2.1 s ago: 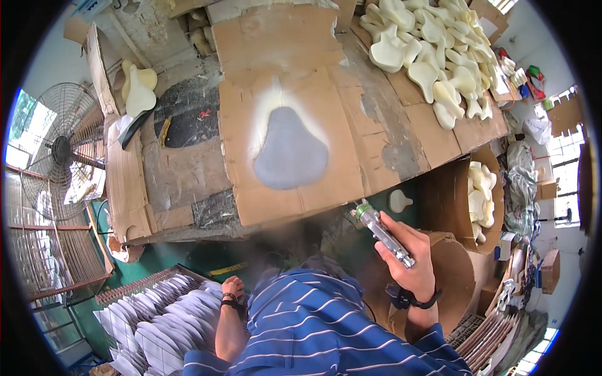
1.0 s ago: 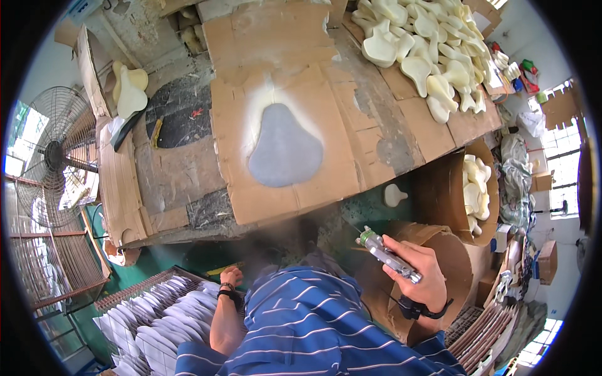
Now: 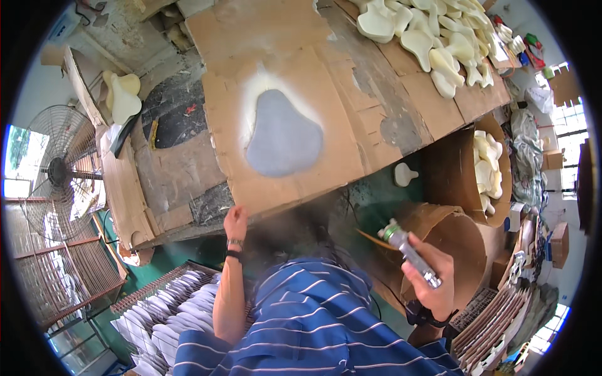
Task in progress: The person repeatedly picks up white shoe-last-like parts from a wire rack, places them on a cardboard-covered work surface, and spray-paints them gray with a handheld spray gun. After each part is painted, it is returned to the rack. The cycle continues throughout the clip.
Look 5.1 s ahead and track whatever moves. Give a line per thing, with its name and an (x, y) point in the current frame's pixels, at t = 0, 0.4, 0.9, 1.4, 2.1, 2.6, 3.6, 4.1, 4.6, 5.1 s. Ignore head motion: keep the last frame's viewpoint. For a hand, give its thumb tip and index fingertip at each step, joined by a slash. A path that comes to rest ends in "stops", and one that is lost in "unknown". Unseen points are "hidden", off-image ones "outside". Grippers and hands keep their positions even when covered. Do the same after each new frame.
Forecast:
metal spray gun: (410, 254) (398, 258) (407, 228) (374, 223) (282, 233) (253, 249) (291, 254) (377, 251) (385, 239) (387, 228)
gray saddle-shaped cover: (282, 137) (286, 134) (296, 127) (258, 91) outside outside (176, 354) stops
left hand: (244, 210)/(242, 207) (262, 171)/(252, 165) (254, 152)/(246, 151) (208, 115)/(211, 113) (164, 342)/(150, 337) outside (240, 277)/(243, 280) (239, 271)/(239, 274) (242, 266)/(243, 266) (245, 270)/(245, 269)
right hand: (404, 269)/(408, 239) (408, 279)/(401, 239) (404, 244)/(410, 209) (373, 236)/(370, 208) (293, 237)/(274, 230) (263, 252)/(246, 249) (301, 266)/(287, 244) (371, 261)/(376, 230) (379, 250)/(383, 219) (382, 240)/(387, 208)

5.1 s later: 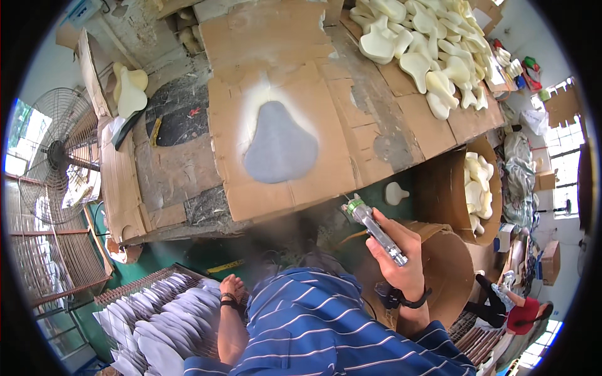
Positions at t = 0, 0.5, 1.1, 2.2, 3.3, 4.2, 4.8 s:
metal spray gun: (375, 230) (376, 255) (395, 225) (391, 239) (400, 248) (371, 223) (280, 200)
gray saddle-shaped cover: (279, 146) (279, 146) (279, 146) (279, 146) (279, 146) (277, 102) (160, 265)
left hand: (232, 275)/(233, 275) (234, 272)/(234, 272) (231, 262)/(231, 262) (232, 263)/(233, 263) (245, 192)/(238, 186) (254, 111)/(256, 109) (163, 286)/(146, 266)
right hand: (370, 241)/(375, 211) (375, 269)/(373, 238) (390, 234)/(395, 209) (388, 252)/(389, 223) (397, 258)/(401, 233) (370, 233)/(368, 208) (285, 206)/(283, 204)

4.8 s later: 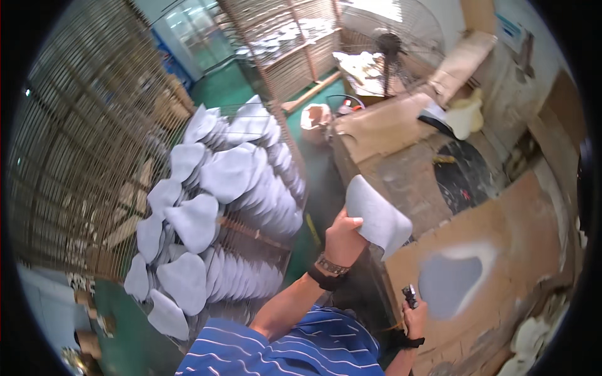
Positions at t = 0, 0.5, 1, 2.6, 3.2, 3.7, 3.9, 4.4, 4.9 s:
metal spray gun: (410, 297) (416, 283) (418, 285) (409, 278) (376, 294) hidden hidden hidden (371, 302)
gray saddle-shaped cover: (378, 216) (304, 120) (251, 108) (244, 123) stops
hinged wire rack shelf: (103, 146) (103, 146) (103, 146) hidden hidden (75, 150) (81, 146) (67, 153) (175, 213)
left hand: (357, 219)/(367, 196) (281, 121)/(290, 113) (227, 122)/(232, 117) (254, 189)/(254, 181) (125, 148)/(126, 139) (78, 128)/(74, 123) (69, 133)/(65, 129) (67, 157)/(64, 156) (220, 244)/(206, 239)
right hand: (405, 303)/(406, 300) (415, 289)/(417, 292) (418, 292)/(421, 294) (405, 288)/(408, 291) (371, 302)/(380, 295) (370, 302)/(378, 296) (370, 303)/(378, 300) (361, 299)/(367, 287) (367, 312)/(371, 310)

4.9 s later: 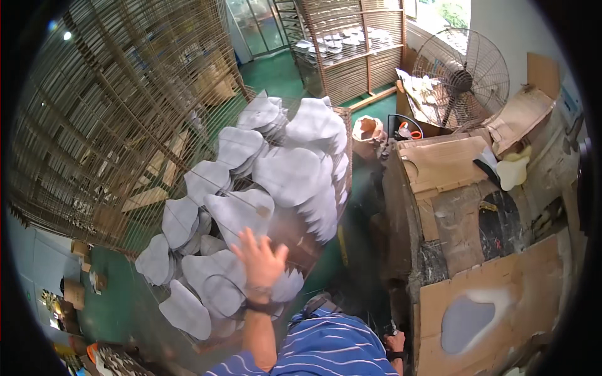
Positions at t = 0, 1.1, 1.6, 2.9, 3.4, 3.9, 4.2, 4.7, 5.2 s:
metal spray gun: (392, 328) (411, 352) outside outside outside outside outside outside outside
hinged wire rack shelf: (240, 207) (373, 194) stops
left hand: (280, 249)/(265, 240) (397, 266)/(398, 265) (354, 257)/(352, 261) (379, 270)/(378, 268) (361, 268)/(361, 268) (374, 270)/(372, 268) (370, 271)/(369, 270) stops
right hand: (386, 336)/(389, 335) (404, 354)/(417, 352) outside outside outside outside outside outside outside

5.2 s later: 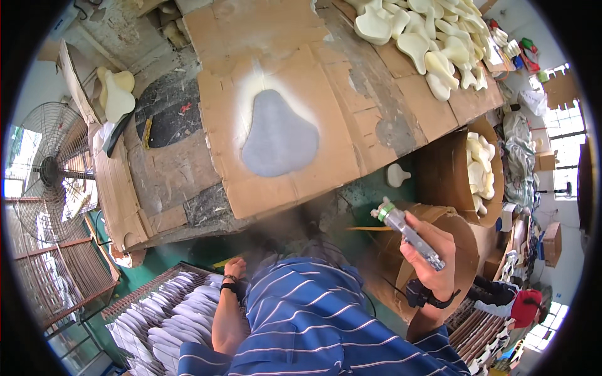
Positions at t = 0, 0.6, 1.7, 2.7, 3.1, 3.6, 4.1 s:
metal spray gun: (410, 235) (389, 250) (399, 249) (358, 229) (298, 227) (231, 257) (198, 284)
gray saddle-shaped cover: (277, 137) (277, 137) (282, 134) (151, 155) (115, 333) (87, 360) outside
left hand: (242, 259)/(241, 258) (239, 254)/(238, 251) (254, 168)/(248, 161) (156, 192)/(144, 166) (139, 315)/(123, 291) (93, 351)/(84, 341) outside
right hand: (403, 249)/(407, 215) (389, 266)/(387, 235) (395, 262)/(399, 229) (357, 242)/(354, 218) (302, 238)/(290, 225) (239, 261)/(216, 252) (203, 291)/(191, 276)

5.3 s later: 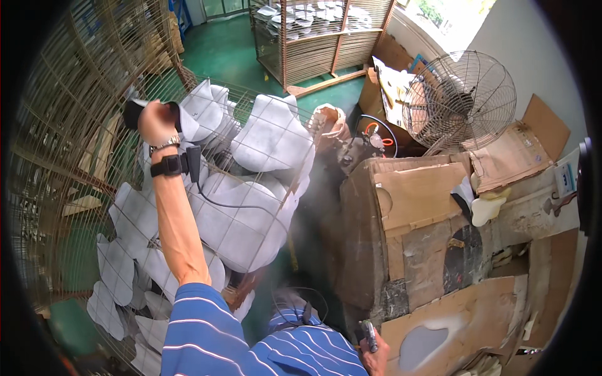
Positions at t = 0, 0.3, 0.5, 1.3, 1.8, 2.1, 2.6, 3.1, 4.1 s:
metal spray gun: (370, 337) (365, 332) (364, 332) (361, 342) outside outside outside outside outside
gray saddle-shaped cover: (167, 117) (189, 63) (186, 66) (193, 111) hidden hidden hidden hidden hidden
left hand: (155, 100)/(156, 103) (161, 52)/(162, 50) (157, 65)/(159, 60) (186, 123)/(175, 120) (309, 223)/(319, 190) (324, 340)/(330, 327) (260, 313)/(262, 309) (322, 326)/(321, 314) (307, 307)/(307, 300)
right hand: (365, 345)/(368, 329) (361, 339)/(366, 324) (360, 341)/(365, 326) (358, 348)/(362, 335) outside outside outside outside outside

